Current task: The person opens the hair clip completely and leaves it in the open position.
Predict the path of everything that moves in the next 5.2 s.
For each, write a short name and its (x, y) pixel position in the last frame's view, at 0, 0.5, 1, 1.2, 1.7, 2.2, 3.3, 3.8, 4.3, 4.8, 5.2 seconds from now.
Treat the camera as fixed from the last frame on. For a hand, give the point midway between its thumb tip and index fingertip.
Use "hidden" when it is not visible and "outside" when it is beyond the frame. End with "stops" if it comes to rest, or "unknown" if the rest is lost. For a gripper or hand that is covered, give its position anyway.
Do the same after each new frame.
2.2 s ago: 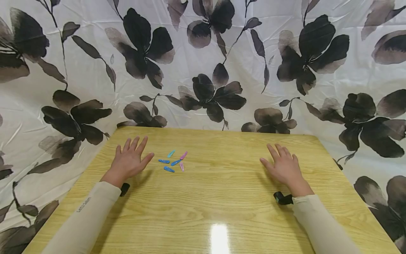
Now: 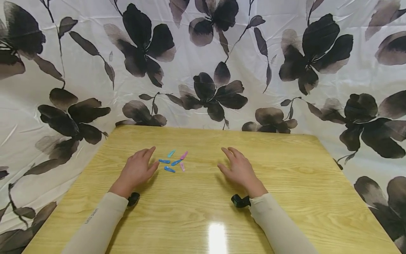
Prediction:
left hand: (151, 154) (154, 155) (158, 156) (159, 158) (159, 161) (160, 163) (162, 166) (162, 167) (161, 169) (163, 168) (166, 165)
right hand: (214, 156) (205, 156) (197, 157) (193, 159) (185, 162) (178, 164) (170, 171) (169, 171) (170, 171) (172, 169) (177, 166)

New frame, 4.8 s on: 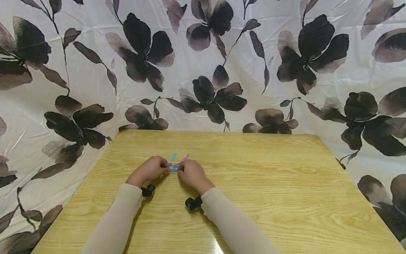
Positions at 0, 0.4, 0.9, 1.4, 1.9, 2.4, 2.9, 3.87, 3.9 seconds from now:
blue snap hair clip: (173, 171) (177, 167) (185, 164) (194, 162) (202, 162) (208, 162) stops
left hand: (164, 170) (167, 167) (175, 164) (184, 163) (193, 162) (199, 162) stops
right hand: (173, 171) (177, 168) (184, 164) (193, 162) (201, 162) (207, 163) stops

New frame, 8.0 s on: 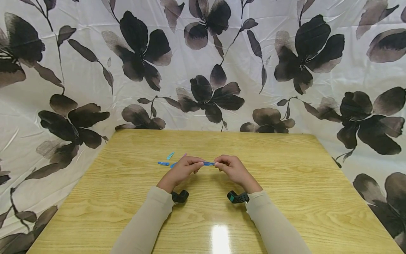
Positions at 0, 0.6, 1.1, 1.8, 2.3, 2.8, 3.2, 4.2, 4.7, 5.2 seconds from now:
blue snap hair clip: (209, 164) (210, 165) (211, 164) (212, 162) (212, 164) (212, 167) (212, 170) (212, 175) stops
left hand: (198, 164) (199, 166) (201, 164) (202, 161) (203, 162) (203, 166) (203, 169) (202, 174) stops
right hand: (208, 163) (209, 163) (210, 162) (210, 162) (211, 162) (211, 165) (211, 167) (210, 174) stops

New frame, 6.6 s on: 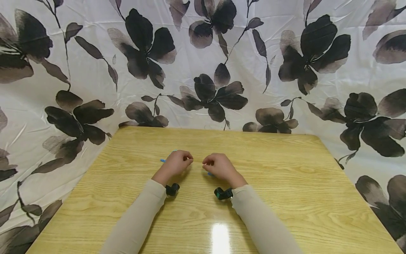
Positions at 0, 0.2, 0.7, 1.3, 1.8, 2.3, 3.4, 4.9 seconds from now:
light pink snap hair clip: hidden hidden (184, 166) (184, 166) (184, 166) (185, 165) (193, 163) (210, 160)
left hand: (188, 159) (185, 159) (179, 160) (178, 160) (178, 161) (179, 161) (183, 161) (200, 160)
right hand: (197, 164) (194, 164) (189, 165) (184, 168) (180, 169) (181, 168) (192, 164) (210, 160)

